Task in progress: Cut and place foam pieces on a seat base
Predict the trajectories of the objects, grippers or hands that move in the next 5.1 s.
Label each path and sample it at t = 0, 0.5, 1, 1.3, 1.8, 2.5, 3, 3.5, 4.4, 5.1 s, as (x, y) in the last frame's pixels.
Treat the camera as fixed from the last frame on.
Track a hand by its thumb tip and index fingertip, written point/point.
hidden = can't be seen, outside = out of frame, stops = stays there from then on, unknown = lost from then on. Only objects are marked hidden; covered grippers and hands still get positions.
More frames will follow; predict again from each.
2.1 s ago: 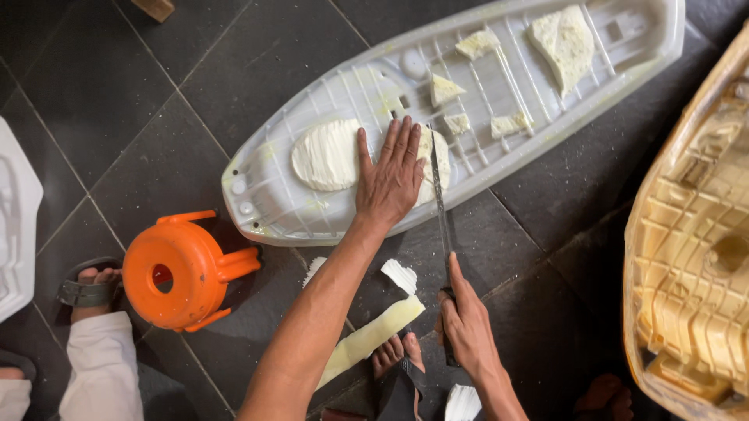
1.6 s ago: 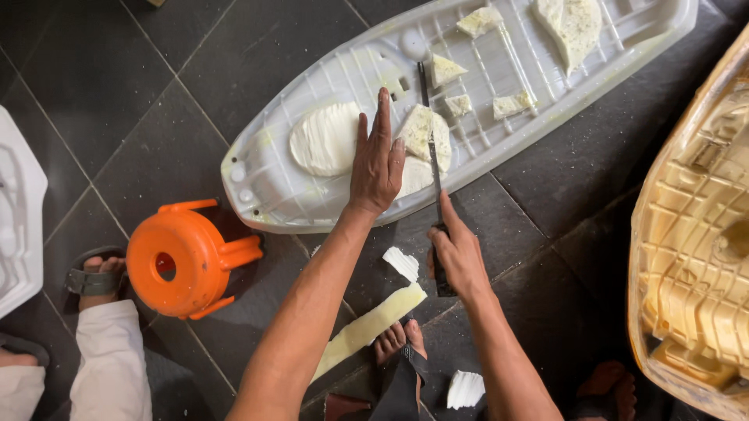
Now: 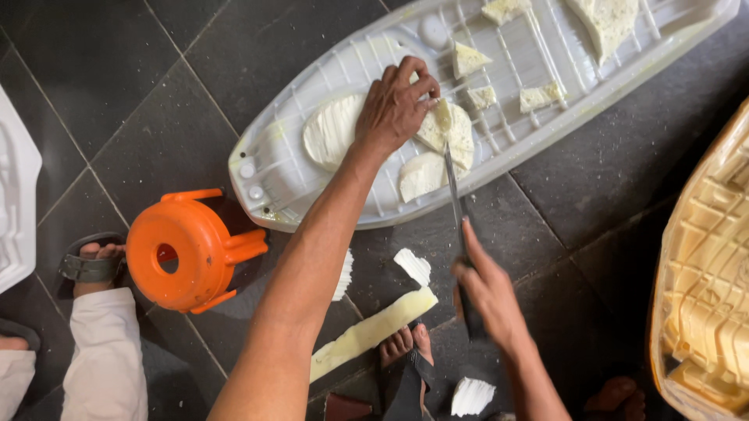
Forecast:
white plastic seat base: (474, 99) (474, 99) (474, 99) (474, 99) (420, 93) (387, 130) (393, 137) stops
long black-handled knife: (458, 216) (448, 204) (441, 233) (554, 233) (615, 228) (468, 205) (456, 225) (455, 212) (441, 232) (432, 249)
squarish foam offcut: (441, 117) (436, 120) (431, 111) (456, 168) (470, 314) stops
left hand: (434, 103)/(432, 96) (433, 98)/(430, 95) (429, 89)/(427, 85) (431, 146)/(435, 125) (410, 188)/(413, 186) (295, 148)/(283, 122) (410, 150)/(414, 141) (411, 147)/(416, 145) (402, 151)/(411, 150) (396, 136)/(396, 139)
right hand: (459, 267)/(468, 220) (447, 252)/(454, 204) (445, 298)/(450, 248) (527, 302)/(557, 254) (577, 287)/(623, 234) (459, 265)/(480, 218) (453, 283)/(467, 243) (450, 263)/(465, 224) (436, 288)/(452, 246) (429, 307)/(440, 262)

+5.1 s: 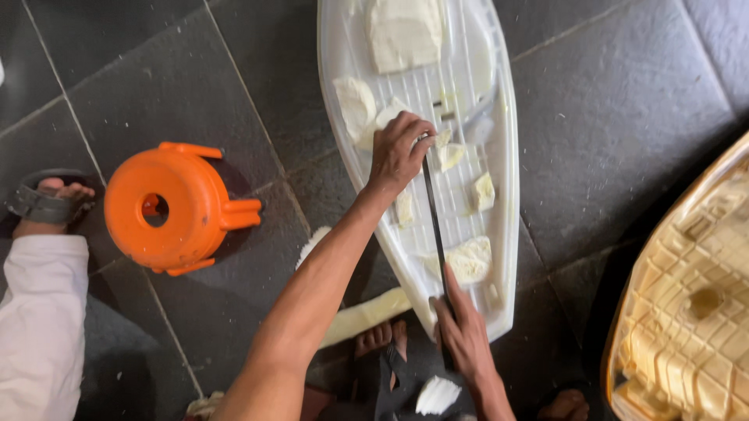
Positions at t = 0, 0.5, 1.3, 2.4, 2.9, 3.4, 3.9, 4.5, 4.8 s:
white plastic seat base: (421, 131) (421, 131) (421, 131) (421, 131) (421, 131) (422, 134) (408, 146) (440, 180) (440, 180)
long black-handled knife: (440, 248) (553, 259) (548, 253) stops
long foam strip: (349, 322) (348, 324) (328, 334) (375, 297) (375, 295) (569, 220) (524, 188) (501, 138) (483, 126)
small triangular foam offcut: (440, 138) (379, 218) (299, 323) (299, 323) (299, 323) (299, 323) hidden hidden hidden
left hand: (432, 134)/(431, 137) (343, 329)/(325, 322) (282, 298)/(290, 279) (393, 329)/(380, 262) (390, 293)/(381, 252) (362, 218)/(335, 199) (311, 189)/(303, 158) (405, 249)/(405, 196) (408, 230)/(409, 230)
right hand: (435, 300)/(448, 261) (549, 301)/(567, 273) (400, 362)/(385, 361) (404, 292)/(402, 280) (415, 317)/(439, 250) (562, 212)/(567, 163) (532, 219)/(510, 181) (461, 215)/(435, 209) (453, 194)/(428, 195)

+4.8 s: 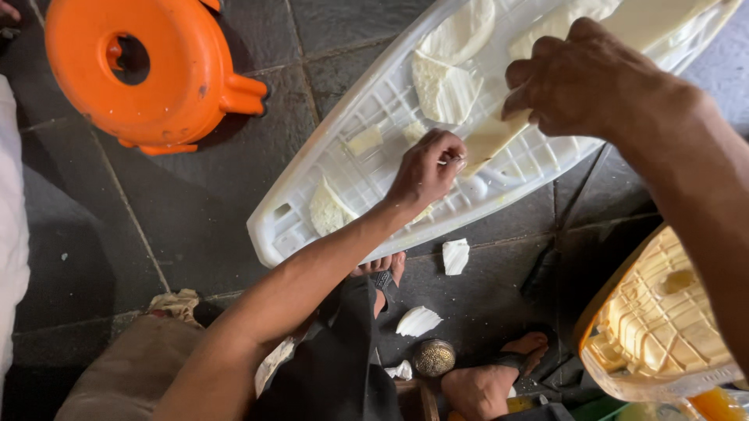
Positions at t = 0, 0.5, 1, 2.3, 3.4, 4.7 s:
long black-handled knife: (569, 213) (569, 213) (569, 213) (528, 253) (541, 206) (545, 200)
long foam strip: (614, 41) (603, 45) (608, 39) (578, 38) (571, 43) (573, 47)
left hand: (455, 155)/(458, 155) (459, 153)/(471, 151) (458, 177)/(493, 146) (516, 113)/(533, 90) (517, 102)/(518, 91) (514, 107)/(516, 96)
right hand: (540, 122)/(501, 116) (539, 114)/(514, 115) (533, 123)/(512, 111) (534, 294)/(551, 267) (558, 247)/(559, 211) (573, 242)/(557, 207)

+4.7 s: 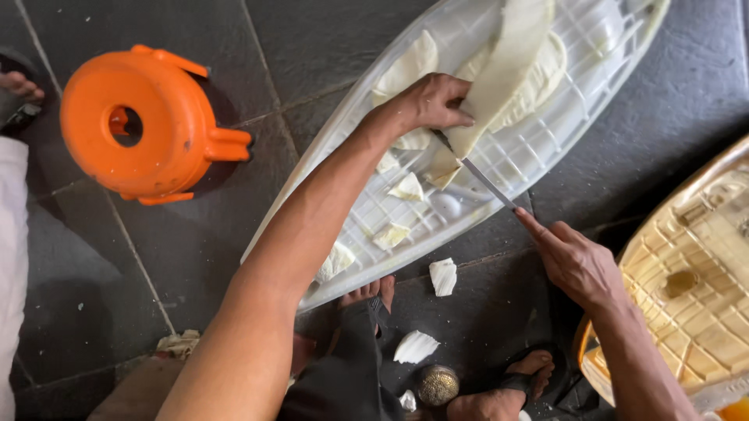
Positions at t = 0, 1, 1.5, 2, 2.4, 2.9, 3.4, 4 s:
white plastic seat base: (456, 134) (456, 134) (396, 143) (476, 93) (524, 68) (507, 56) stops
long black-handled knife: (513, 207) (527, 228) (555, 219) (579, 212) (595, 208) (537, 159) (543, 159) (538, 147)
long foam strip: (509, 64) (506, 202) (668, 239) outside stops
left hand: (467, 124)/(468, 114) (454, 247)/(473, 227) (301, 251)/(273, 243) (318, 175)/(287, 143) (289, 98)/(246, 27) (453, 70)/(483, 40) (485, 65)/(495, 25) (485, 67)/(497, 25)
right hand: (545, 245)/(522, 212) (506, 213)/(527, 178) (630, 253)/(629, 238) (610, 322)/(612, 313) (563, 242)/(555, 264) (535, 177)/(535, 140) (539, 190)/(541, 148) (537, 170)/(534, 120)

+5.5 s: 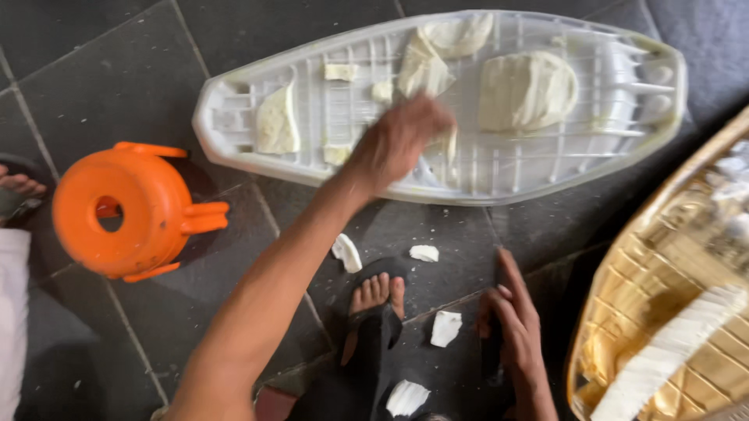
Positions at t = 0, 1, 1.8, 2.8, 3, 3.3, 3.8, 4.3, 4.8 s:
long black-handled knife: (496, 251) (723, 412) outside (706, 257) (703, 241) (705, 249) (708, 252) (708, 242) (677, 230)
long foam strip: (665, 353) (706, 366) outside outside (705, 227) (709, 235) (726, 255) (716, 255) (699, 258)
left hand: (410, 123)/(452, 121) (272, 139)/(263, 128) (457, 288)/(470, 264) (537, 159)/(578, 137) (553, 163)/(598, 152) (557, 175)/(584, 171) (548, 171)/(574, 170) (540, 169)/(560, 177) (532, 235)/(535, 208)
right hand: (491, 291)/(502, 247) (697, 372)/(747, 373) outside (681, 222)/(705, 211) (660, 213)/(688, 203) (650, 221)/(686, 211) (630, 235)/(668, 219) (619, 236)/(651, 220) (597, 239)/(625, 220)

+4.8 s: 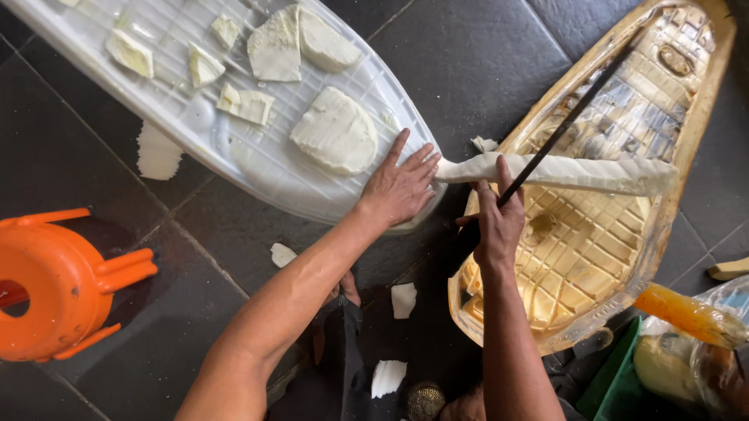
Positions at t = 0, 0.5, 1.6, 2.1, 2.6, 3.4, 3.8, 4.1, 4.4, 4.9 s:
long black-handled knife: (544, 152) (557, 188) (433, 218) (430, 234) (501, 186) (492, 255) (448, 218) (404, 241) (431, 222) (431, 215)
long foam strip: (556, 172) (517, 203) (489, 196) (491, 201) (474, 185) (464, 280) (318, 309) (298, 290) (345, 241) (358, 226)
left hand: (437, 192)/(436, 167) (439, 150)/(449, 134) (442, 138)/(473, 77) (433, 137)/(475, 90) (414, 98)/(406, 27) (367, 259)/(374, 178) (349, 301)/(369, 254) (327, 284)/(350, 256) (346, 249)/(348, 244) (352, 238)/(361, 223)
right hand: (484, 180)/(506, 156) (497, 210)/(529, 182) (426, 236)/(444, 201) (415, 261)/(437, 228) (485, 181)/(500, 150) (473, 273)/(500, 205) (411, 261)/(453, 203) (382, 258)/(420, 204) (404, 245)/(443, 207) (400, 242)/(447, 209)

